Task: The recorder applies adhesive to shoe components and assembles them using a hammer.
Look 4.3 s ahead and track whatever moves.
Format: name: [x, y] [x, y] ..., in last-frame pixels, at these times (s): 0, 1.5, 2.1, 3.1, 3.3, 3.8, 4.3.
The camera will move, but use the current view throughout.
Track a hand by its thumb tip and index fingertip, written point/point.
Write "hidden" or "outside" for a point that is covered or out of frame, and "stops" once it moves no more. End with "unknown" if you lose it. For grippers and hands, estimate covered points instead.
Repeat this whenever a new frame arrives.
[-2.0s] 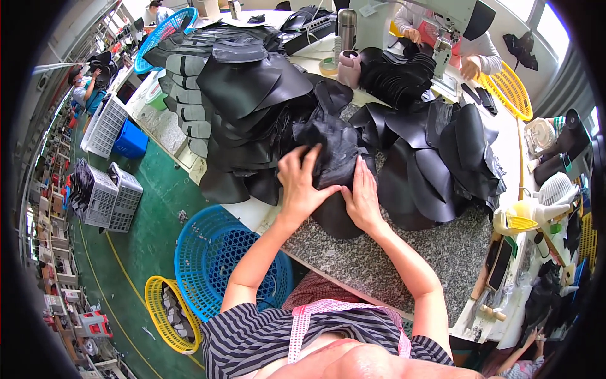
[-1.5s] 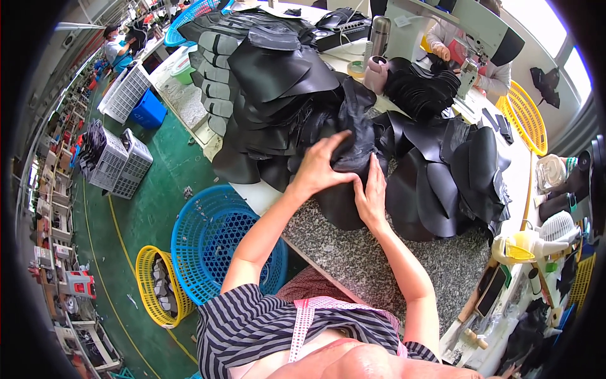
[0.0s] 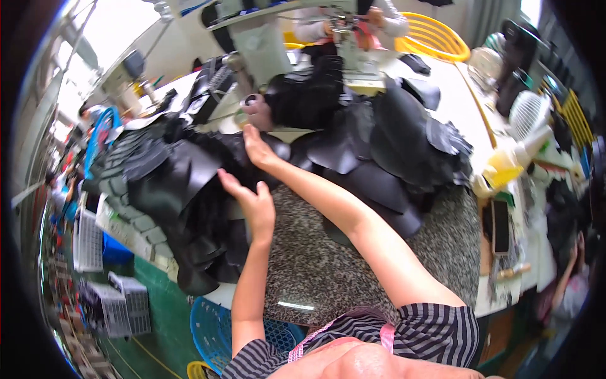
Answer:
small stack of black leather pieces: [244, 159] [231, 167] stops
large pile of black leather pieces: [388, 152] [365, 163] [357, 211] stops
black leather shoe upper: hidden hidden hidden [424, 352] [392, 331] [394, 315] [389, 312]
steel hammer with wooden handle: [502, 275] [502, 275] [502, 275] [496, 272] [500, 275] [438, 310] [431, 309]
right hand: [240, 130]/[242, 124] [384, 193]/[396, 176] [391, 262]/[386, 246] [500, 268]/[504, 262] [499, 273]/[504, 267] [432, 319]/[432, 308] [426, 319]/[422, 308]

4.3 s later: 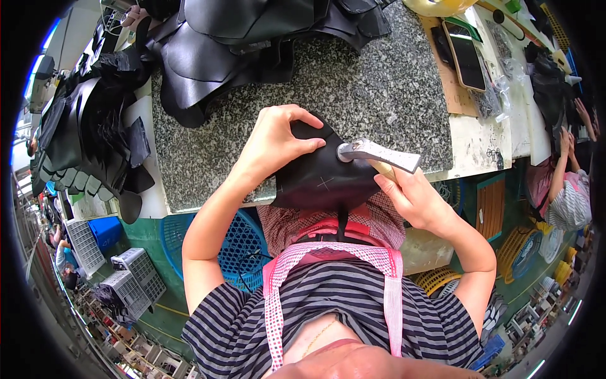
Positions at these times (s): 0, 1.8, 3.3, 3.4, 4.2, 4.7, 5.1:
black leather shoe upper: [324, 171] hidden [333, 168] [336, 168] [344, 166] [336, 165] [339, 166]
steel hammer with wooden handle: [379, 159] [358, 130] [388, 118] [395, 120] [392, 151] [368, 159] [390, 151]
right hand: [380, 179]/[372, 163] [359, 155]/[370, 146] [384, 145]/[383, 138] [391, 142]/[388, 137] [381, 172]/[388, 163] [373, 179]/[378, 165] [378, 173]/[378, 162]

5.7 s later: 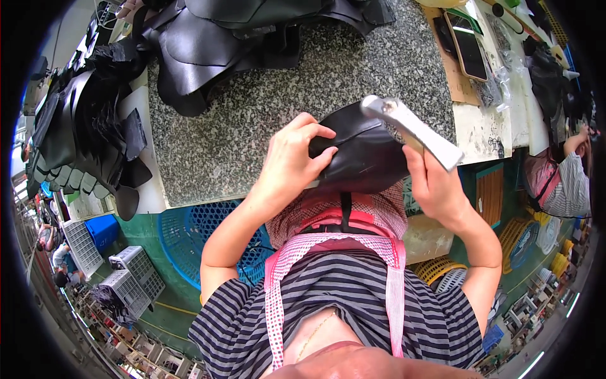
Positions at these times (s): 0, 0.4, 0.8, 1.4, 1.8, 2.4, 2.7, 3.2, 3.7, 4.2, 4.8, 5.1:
black leather shoe upper: [358, 152] [363, 147] [361, 151] [376, 149] [384, 146] [379, 148] [376, 148] [380, 148] [400, 136] stops
steel hammer with wooden handle: [411, 133] [386, 145] [413, 140] [420, 139] [399, 150] [401, 147] [415, 134] [388, 147] [406, 143] [404, 142] [396, 153] [395, 155]
left hand: [332, 149]/[329, 133] [331, 149]/[331, 138] [333, 147]/[330, 133] [354, 154]/[349, 138] [348, 152]/[348, 140] [345, 146]/[346, 124] [344, 148]/[346, 125] [345, 150]/[350, 124] [362, 145]/[358, 126] [358, 145]/[356, 128] [359, 146]/[355, 123] [361, 148]/[357, 120]
right hand: [403, 153]/[398, 133] [390, 162]/[390, 148] [405, 160]/[404, 141] [413, 157]/[412, 146] [403, 168]/[389, 139] [403, 159]/[399, 154] [413, 153]/[413, 140] [399, 167]/[403, 154] [408, 158]/[403, 145] [407, 159]/[410, 150] [409, 169]/[413, 156] [408, 171]/[413, 158]

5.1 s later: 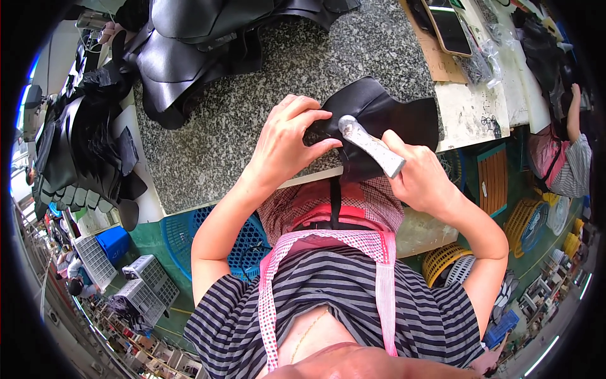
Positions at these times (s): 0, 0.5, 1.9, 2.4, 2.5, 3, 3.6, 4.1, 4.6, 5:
steel hammer with wooden handle: [372, 146] [393, 148] [397, 127] [377, 130] [396, 129] [376, 137] [376, 144] [375, 141] [360, 149] [372, 150]
right hand: [388, 161]/[391, 147] [391, 161]/[396, 157] [397, 149]/[405, 137] [390, 152]/[396, 139] [392, 148]/[401, 136] [387, 152]/[392, 136] [383, 156]/[388, 150] [387, 156]/[393, 140] [376, 160]/[380, 146] [372, 165]/[380, 151]

